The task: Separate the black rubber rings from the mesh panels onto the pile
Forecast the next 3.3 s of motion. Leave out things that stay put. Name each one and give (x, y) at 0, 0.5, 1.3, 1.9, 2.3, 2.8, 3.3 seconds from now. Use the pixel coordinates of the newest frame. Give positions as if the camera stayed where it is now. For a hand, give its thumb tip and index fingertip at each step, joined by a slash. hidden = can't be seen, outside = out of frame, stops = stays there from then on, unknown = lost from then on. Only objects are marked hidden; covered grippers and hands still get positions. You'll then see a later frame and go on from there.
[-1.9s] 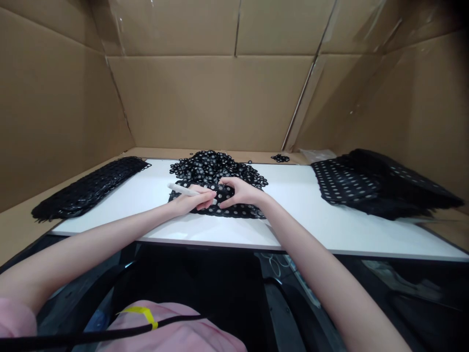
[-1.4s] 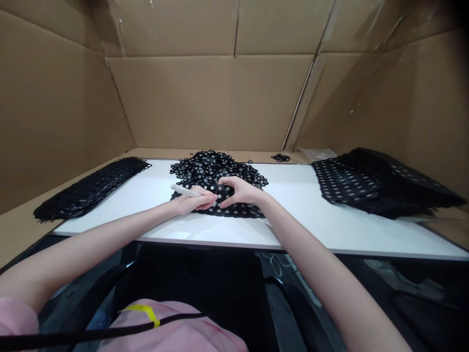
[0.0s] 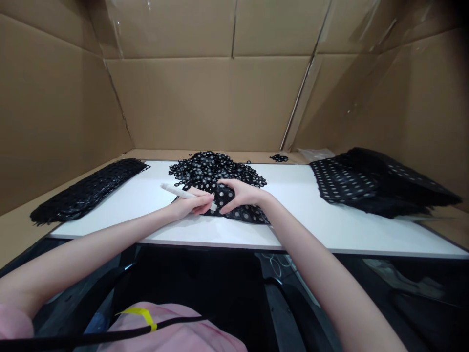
white pen-shaped tool: (187, 196) (191, 199) (186, 183) (193, 182) (197, 186) (195, 185) (192, 185)
left hand: (214, 196)/(202, 213) (218, 202)/(201, 216) (210, 183)/(200, 199) (214, 180)/(207, 194) (215, 184)/(206, 196) stops

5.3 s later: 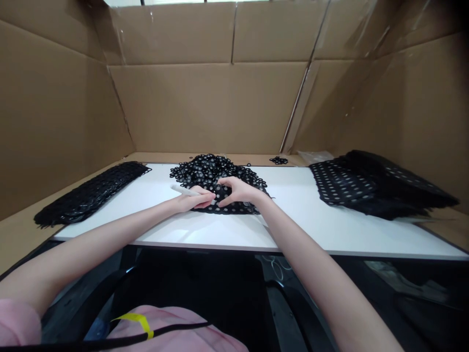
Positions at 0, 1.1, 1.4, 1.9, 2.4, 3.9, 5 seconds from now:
white pen-shaped tool: (191, 194) (194, 193) (192, 193) (189, 195) (190, 197) (178, 182) (174, 186)
black rubber mesh panel: (222, 201) (222, 201) (221, 200) (221, 199) (222, 200) (221, 198) (214, 208)
left hand: (216, 194)/(201, 207) (217, 196)/(202, 209) (215, 195)/(205, 209) (214, 196)/(202, 211) (215, 196)/(203, 212) (201, 178)/(195, 196) (192, 179)/(196, 189)

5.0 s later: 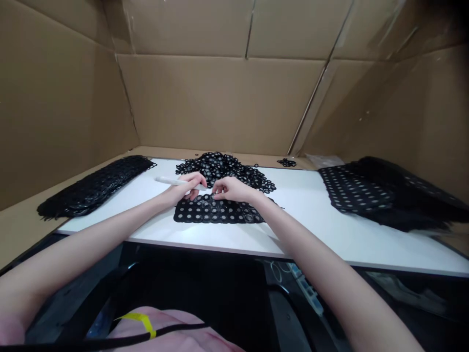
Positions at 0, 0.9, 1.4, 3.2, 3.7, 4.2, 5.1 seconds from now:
white pen-shaped tool: (183, 184) (191, 191) (192, 195) (187, 198) (188, 197) (192, 195) (188, 197)
left hand: (203, 178)/(205, 188) (212, 192)/(200, 205) (213, 190)/(206, 203) (214, 198)/(205, 213) (213, 197)/(207, 212) (217, 199)/(202, 213) (213, 200)/(199, 215)
right hand: (215, 199)/(215, 196) (214, 199)/(216, 198) (217, 200)/(218, 195) (216, 210)/(219, 198) (216, 208)/(228, 198) (215, 209)/(225, 200) (216, 216)/(217, 198)

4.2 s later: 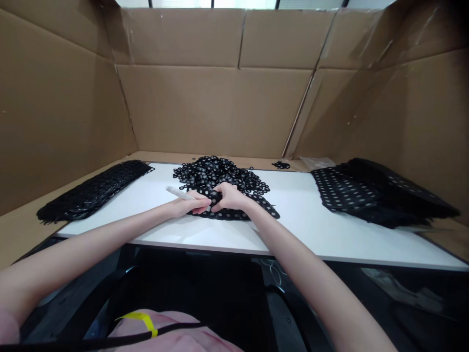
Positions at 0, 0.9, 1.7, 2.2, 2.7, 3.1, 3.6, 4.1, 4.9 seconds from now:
white pen-shaped tool: (188, 198) (184, 199) (185, 197) (185, 196) (186, 197) (185, 200) (176, 187) (180, 189) (192, 190)
left hand: (211, 201)/(197, 214) (207, 202)/(194, 216) (211, 202)/(195, 215) (209, 199)/(197, 213) (211, 204)/(197, 217) (209, 206)/(197, 220) (199, 182)/(196, 198) (203, 188)/(196, 204) (214, 189)/(205, 203)
right hand: (211, 211)/(220, 202) (211, 217)/(213, 200) (211, 218)/(216, 203) (212, 219)/(212, 200) (211, 219)/(213, 202) (212, 219)/(217, 204) (222, 217)/(218, 194) (216, 198)/(218, 198) (219, 202)/(221, 200)

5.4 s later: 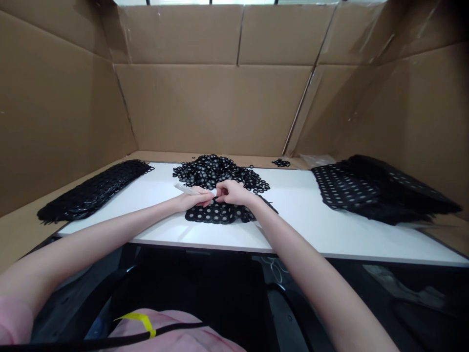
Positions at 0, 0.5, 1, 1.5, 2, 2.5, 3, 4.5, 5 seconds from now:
left hand: (216, 193)/(204, 206) (214, 194)/(205, 209) (217, 196)/(203, 209) (213, 197)/(204, 210) (212, 197)/(201, 211) (215, 202)/(197, 213) (215, 200)/(201, 213) (214, 203)/(197, 214) (215, 205)/(196, 216)
right hand: (218, 201)/(220, 199) (218, 207)/(220, 201) (217, 207)/(217, 201) (216, 213)/(213, 196) (217, 213)/(213, 196) (216, 213)/(216, 198) (216, 213)/(210, 195) (215, 217)/(206, 186) unknown

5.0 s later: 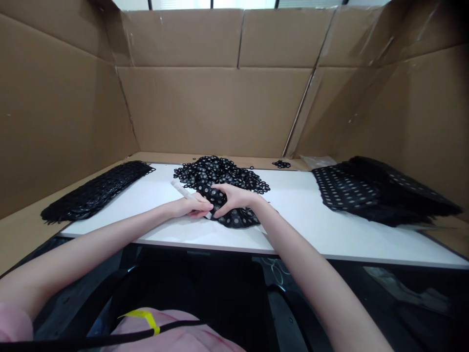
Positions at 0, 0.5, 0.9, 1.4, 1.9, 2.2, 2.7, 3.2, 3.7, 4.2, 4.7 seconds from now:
white pen-shaped tool: (191, 198) (184, 188) (187, 189) (188, 190) (192, 191) (192, 192) (186, 189) (186, 190) stops
left hand: (214, 206)/(196, 217) (204, 181)/(200, 199) (208, 185)/(204, 200) (209, 187)/(204, 201) (211, 191)/(201, 202) (212, 193)/(200, 203) (208, 190)/(199, 203) (210, 191)/(198, 205) (210, 194)/(196, 206) (211, 198)/(196, 208) (209, 193)/(198, 207)

